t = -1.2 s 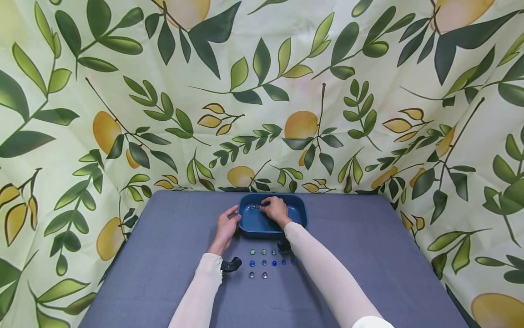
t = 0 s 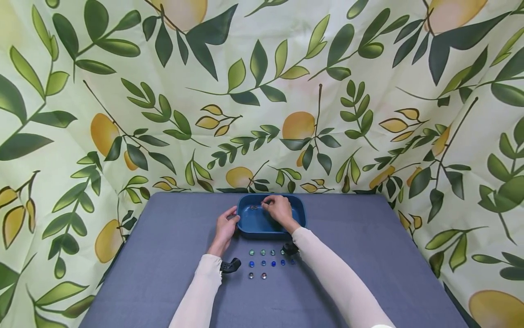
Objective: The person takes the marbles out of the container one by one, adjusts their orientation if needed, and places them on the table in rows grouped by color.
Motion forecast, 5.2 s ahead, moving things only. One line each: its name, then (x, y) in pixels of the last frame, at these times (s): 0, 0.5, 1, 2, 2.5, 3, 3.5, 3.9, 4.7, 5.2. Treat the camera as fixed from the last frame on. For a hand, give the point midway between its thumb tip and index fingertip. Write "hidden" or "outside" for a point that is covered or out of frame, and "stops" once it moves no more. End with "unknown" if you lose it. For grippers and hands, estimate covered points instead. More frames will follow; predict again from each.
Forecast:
orange glass marble: (264, 204) (268, 203) (273, 210) (281, 238) (280, 257) (276, 268) (275, 272) stops
right hand: (264, 205) (269, 204) (275, 211) (282, 242) (281, 261) (278, 273) (276, 278) (277, 279) (285, 246) (277, 212)

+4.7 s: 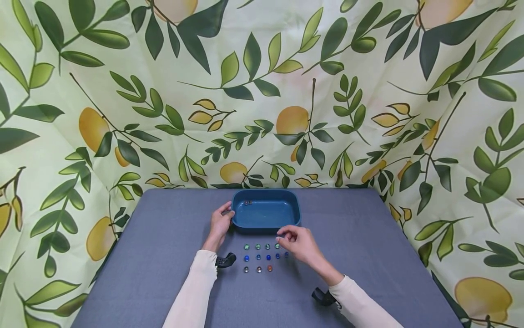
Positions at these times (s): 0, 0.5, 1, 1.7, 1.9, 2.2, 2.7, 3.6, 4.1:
right hand: (279, 240) (272, 207) (260, 194) (253, 195) (251, 198) (250, 201) (252, 204) stops

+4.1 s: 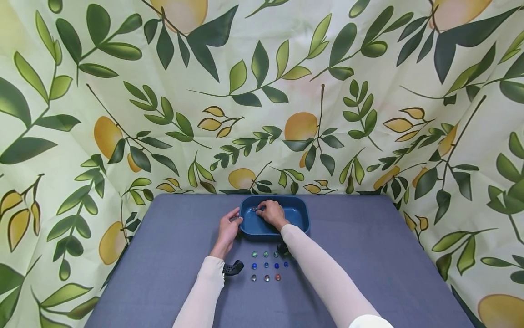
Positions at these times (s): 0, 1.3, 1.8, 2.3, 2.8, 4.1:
dark amber glass marble: (257, 210) (268, 208) (283, 222) (291, 245) (291, 261) (288, 275)
right hand: (259, 212) (269, 209) (283, 224) (292, 249) (294, 267) (290, 280)

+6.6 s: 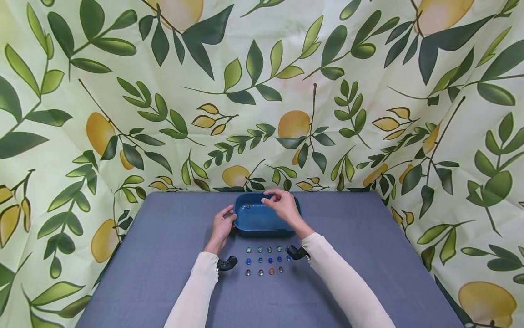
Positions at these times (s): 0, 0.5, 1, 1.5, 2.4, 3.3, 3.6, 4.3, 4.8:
dark reddish glass marble: (247, 207) (247, 207) (247, 207) (247, 207) (248, 208) (250, 202) (258, 200) (277, 214) (290, 231)
right hand: (265, 198) (258, 197) (253, 202) (250, 205) (249, 209) (251, 201) (259, 201) (278, 215) (293, 235)

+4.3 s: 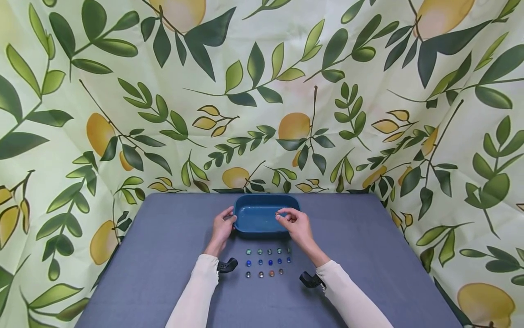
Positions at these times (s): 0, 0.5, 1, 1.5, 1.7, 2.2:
dark reddish glass marble: (278, 215) (291, 232) (298, 253) (294, 264) (294, 265) (292, 269)
right hand: (279, 217) (293, 236) (299, 258) (297, 269) stops

